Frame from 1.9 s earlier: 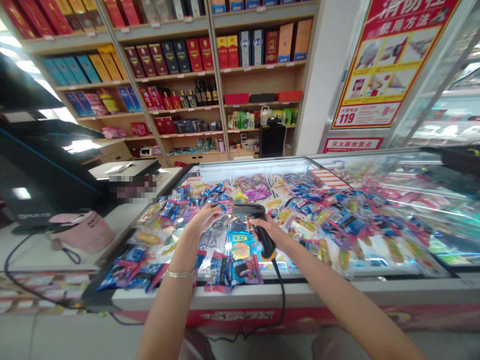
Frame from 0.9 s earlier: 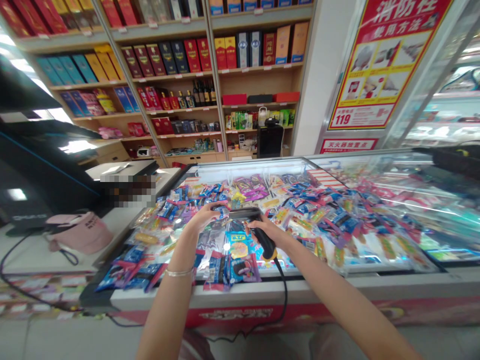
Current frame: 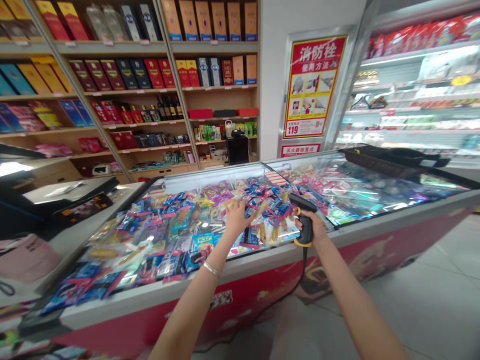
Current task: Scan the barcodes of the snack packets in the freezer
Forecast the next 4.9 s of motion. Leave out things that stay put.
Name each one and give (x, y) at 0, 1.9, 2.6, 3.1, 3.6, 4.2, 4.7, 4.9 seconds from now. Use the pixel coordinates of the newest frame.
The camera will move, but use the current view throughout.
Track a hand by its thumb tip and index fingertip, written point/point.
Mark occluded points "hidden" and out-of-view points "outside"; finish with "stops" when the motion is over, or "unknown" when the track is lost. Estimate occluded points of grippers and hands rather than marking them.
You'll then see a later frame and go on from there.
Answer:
black and yellow barcode scanner: (305, 216) (199, 224) (207, 218) (207, 217) (204, 218) stops
clear packet with yellow snack: hidden (164, 224) (190, 213) (188, 214) (178, 213) stops
left hand: (253, 215)/(249, 202) (165, 229)/(165, 221) (188, 216)/(190, 205) (190, 216)/(190, 208) (183, 212)/(178, 207) (187, 215)/(190, 205) (188, 215)/(190, 205) (183, 211)/(186, 205)
right hand: (301, 212)/(297, 212) (197, 218)/(195, 226) (207, 212)/(203, 217) (206, 211)/(202, 218) (200, 212)/(198, 221) (194, 218)/(194, 223) stops

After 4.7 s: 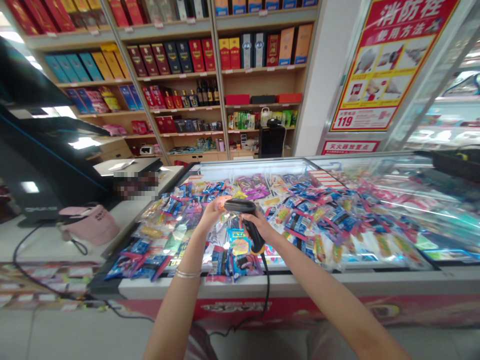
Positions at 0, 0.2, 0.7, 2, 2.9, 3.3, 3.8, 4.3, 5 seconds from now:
black and yellow barcode scanner: (248, 218) (248, 218) (245, 221) (337, 217) (377, 235) (328, 206) (252, 216) stops
clear packet with yellow snack: (223, 204) (222, 204) (217, 205) hidden (310, 216) hidden hidden hidden hidden
blue and pink snack packet: hidden hidden hidden hidden hidden (213, 196) (203, 200) (210, 200) (224, 204)
left hand: (231, 209)/(232, 198) (227, 204)/(228, 197) (214, 193)/(225, 195) unknown
right hand: (242, 216)/(241, 220) (242, 216)/(241, 224) (237, 223)/(236, 224) (332, 211)/(325, 217) (375, 228)/(367, 226) (324, 200)/(316, 203) (247, 210)/(245, 217) (249, 213)/(246, 219) (252, 211)/(247, 221)

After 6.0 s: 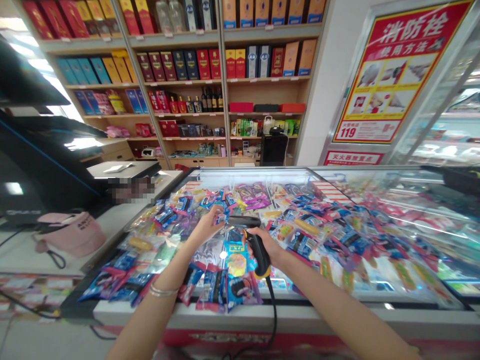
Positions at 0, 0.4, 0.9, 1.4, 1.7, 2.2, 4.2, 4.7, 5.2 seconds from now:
black and yellow barcode scanner: (253, 235) (252, 236) (252, 237) (251, 237) (252, 239) (252, 239) (300, 217) (403, 270) (399, 271)
blue and pink snack packet: (221, 216) (223, 218) (222, 221) (221, 223) (222, 221) (220, 220) (222, 203) (309, 227) hidden
left hand: (223, 222)/(225, 210) (224, 223)/(230, 213) (224, 230)/(231, 216) (223, 230)/(231, 217) (220, 228)/(232, 217) (225, 225)/(233, 212) (221, 195)/(228, 191) (322, 244)/(319, 226) (312, 235)/(306, 213)
right hand: (248, 230)/(245, 240) (246, 233)/(244, 235) (244, 235)/(243, 239) (244, 236)/(241, 239) (244, 237)/(243, 239) (244, 237)/(242, 238) (296, 210)/(286, 216) (392, 257)/(392, 260) (382, 255)/(387, 259)

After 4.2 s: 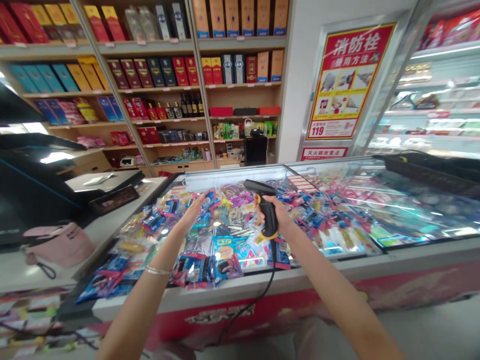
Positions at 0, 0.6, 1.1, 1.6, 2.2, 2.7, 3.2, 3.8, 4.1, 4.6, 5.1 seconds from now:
black and yellow barcode scanner: (266, 203) (343, 233) (341, 235) (277, 213) (237, 218) stops
blue and pink snack packet: (206, 201) (280, 213) hidden hidden hidden hidden hidden hidden hidden hidden hidden
blue and pink snack packet: hidden hidden hidden (197, 211) (206, 213) (207, 213) (215, 211) (211, 210) (212, 210) (211, 210) (215, 216)
left hand: (205, 193)/(211, 190) (290, 224)/(288, 211) (281, 218)/(276, 201) (196, 207)/(197, 202) (206, 221)/(202, 212) (206, 216)/(209, 204) (219, 222)/(219, 213) (208, 207)/(213, 202) (208, 206)/(214, 201) (208, 206)/(213, 203) (223, 225)/(222, 215)
right hand: (263, 198)/(256, 203) (335, 226)/(336, 228) (331, 225)/(333, 228) (269, 206)/(272, 210) (226, 218)/(228, 218) stops

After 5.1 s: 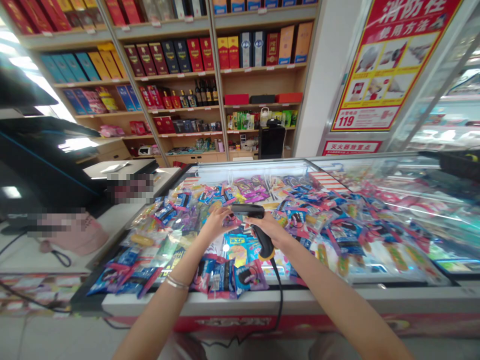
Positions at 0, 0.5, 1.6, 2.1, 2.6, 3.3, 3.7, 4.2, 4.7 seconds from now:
black and yellow barcode scanner: (256, 223) (256, 223) (256, 223) (255, 225) (254, 225) (254, 226) (254, 225) (256, 225) (332, 215)
blue and pink snack packet: (228, 214) (221, 206) (223, 208) (224, 209) (225, 208) (224, 208) (224, 208) (223, 211) (255, 203)
left hand: (237, 225)/(235, 213) (226, 206)/(226, 203) (229, 212)/(229, 200) (227, 213)/(225, 206) (227, 216)/(230, 204) (224, 216)/(227, 203) (224, 215)/(226, 203) (224, 214)/(226, 203) (257, 206)/(259, 195)
right hand: (244, 220)/(247, 221) (246, 219)/(247, 221) (245, 221)/(247, 222) (244, 222)/(246, 225) (243, 224)/(245, 227) (242, 226)/(243, 228) (242, 224)/(245, 229) (242, 223)/(245, 223) (318, 210)/(321, 211)

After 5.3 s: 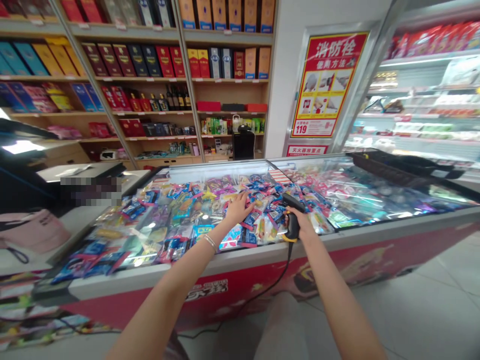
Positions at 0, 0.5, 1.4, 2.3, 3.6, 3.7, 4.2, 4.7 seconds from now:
black and yellow barcode scanner: (293, 214) (292, 211) (206, 204) (203, 212) (203, 213) (204, 213) (204, 211) (250, 186)
blue and pink snack packet: hidden hidden (127, 210) (177, 203) (177, 203) (177, 203) (179, 203) (212, 186)
left hand: (254, 203)/(250, 192) (249, 203)/(245, 191) (142, 204)/(128, 203) (178, 211)/(180, 200) (178, 208)/(177, 192) (178, 208)/(178, 193) (177, 208)/(178, 195) (216, 187)/(214, 178)
right hand: (286, 207)/(286, 211) (284, 205)/(285, 208) (198, 202)/(201, 204) (195, 211)/(196, 212) (194, 213)/(196, 215) (194, 213)/(196, 215) (194, 210)/(197, 212) (242, 184)/(245, 186)

